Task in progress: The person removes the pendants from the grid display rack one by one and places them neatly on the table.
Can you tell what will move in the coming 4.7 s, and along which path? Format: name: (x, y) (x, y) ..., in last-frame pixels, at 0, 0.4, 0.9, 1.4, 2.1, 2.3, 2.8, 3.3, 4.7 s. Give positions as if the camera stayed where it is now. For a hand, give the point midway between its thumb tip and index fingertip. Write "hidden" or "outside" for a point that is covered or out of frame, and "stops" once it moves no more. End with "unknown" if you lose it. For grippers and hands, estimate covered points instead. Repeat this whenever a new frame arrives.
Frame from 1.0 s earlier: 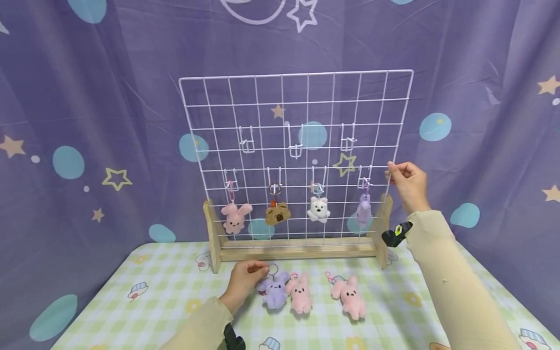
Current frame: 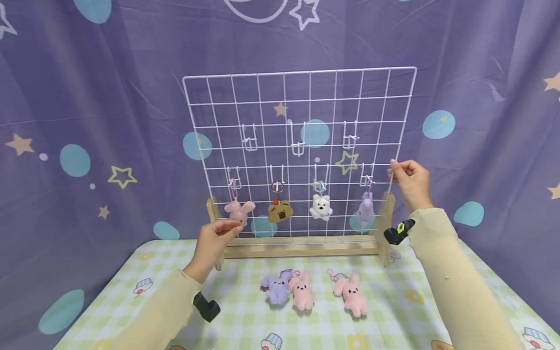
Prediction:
pink bunny plush keychain: (238, 213) (238, 213) (238, 217) (239, 217) (235, 216) (233, 213) (230, 210) (223, 218) (231, 281)
left hand: (235, 225) (223, 201) (223, 192) (228, 192) (223, 186) (220, 182) (216, 176) (210, 183) (218, 244)

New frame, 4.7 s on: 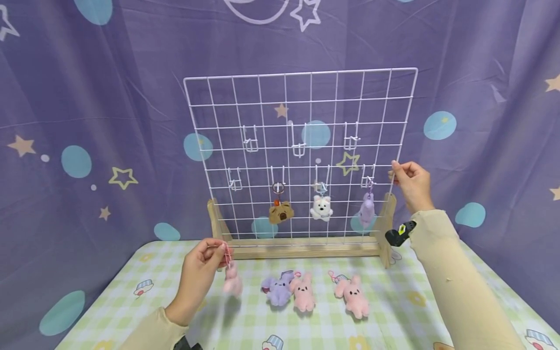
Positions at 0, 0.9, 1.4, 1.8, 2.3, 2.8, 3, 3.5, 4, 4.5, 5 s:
pink bunny plush keychain: (232, 282) (242, 300) (249, 296) (252, 294) (254, 293) (255, 291) (252, 290) (246, 289) (244, 288) stops
left hand: (219, 245) (229, 265) (238, 261) (242, 258) (248, 257) (248, 254) (244, 253) (236, 252) (229, 254) (229, 260) (231, 254)

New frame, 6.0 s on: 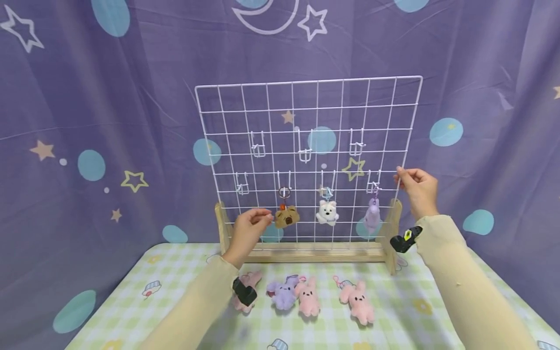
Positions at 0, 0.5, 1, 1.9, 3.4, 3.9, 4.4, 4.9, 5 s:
brown capybara plush keychain: (287, 217) (287, 217) (286, 217) (287, 216) (269, 254) (260, 276) (251, 286) (227, 295) (223, 296)
left hand: (265, 214) (271, 198) (273, 194) (275, 192) (254, 227) (245, 250) (234, 260) (210, 267) (206, 268)

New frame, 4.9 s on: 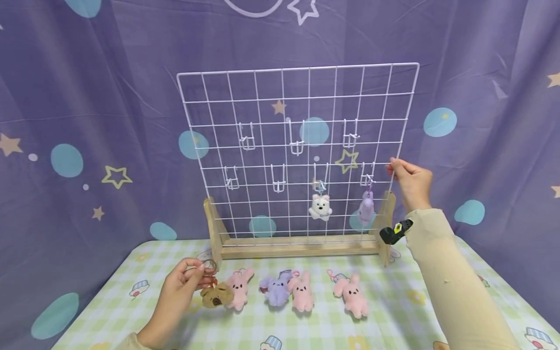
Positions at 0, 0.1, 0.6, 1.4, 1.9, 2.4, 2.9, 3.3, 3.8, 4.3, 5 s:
brown capybara plush keychain: (217, 296) (213, 296) (204, 305) (207, 299) stops
left hand: (199, 267) (195, 268) (189, 274) (198, 268) (204, 267) (209, 266) (210, 269) (211, 268) (215, 254) (265, 237) (304, 213)

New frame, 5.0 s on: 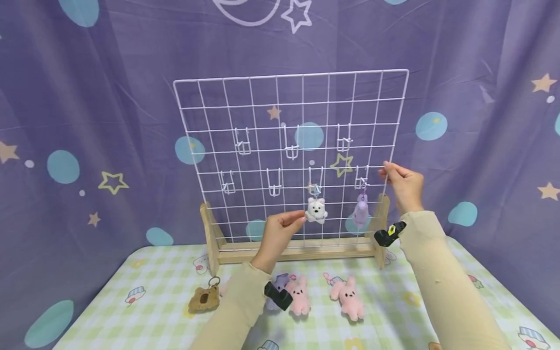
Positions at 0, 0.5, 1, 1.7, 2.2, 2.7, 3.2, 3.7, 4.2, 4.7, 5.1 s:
white bear plush keychain: (316, 210) (316, 210) (317, 212) (319, 212) (319, 214) (317, 215) (320, 219) (320, 231) (321, 256) (320, 286) (321, 306)
left hand: (299, 216) (307, 199) (308, 192) (311, 192) (312, 193) (311, 193) (312, 196) (314, 209) (317, 237) (315, 268) (315, 286)

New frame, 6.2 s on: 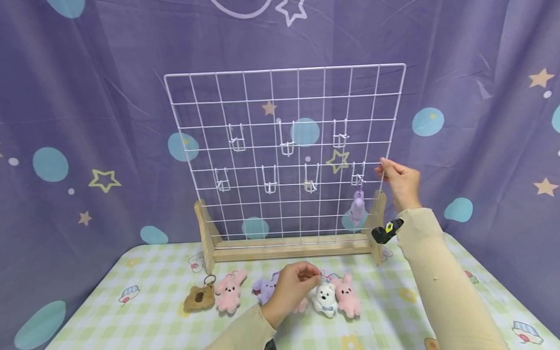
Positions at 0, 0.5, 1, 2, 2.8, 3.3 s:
white bear plush keychain: (325, 300) (322, 296) (320, 291) (321, 286) stops
left hand: (315, 277) (306, 274) (304, 269) (306, 264) (341, 207) (349, 190)

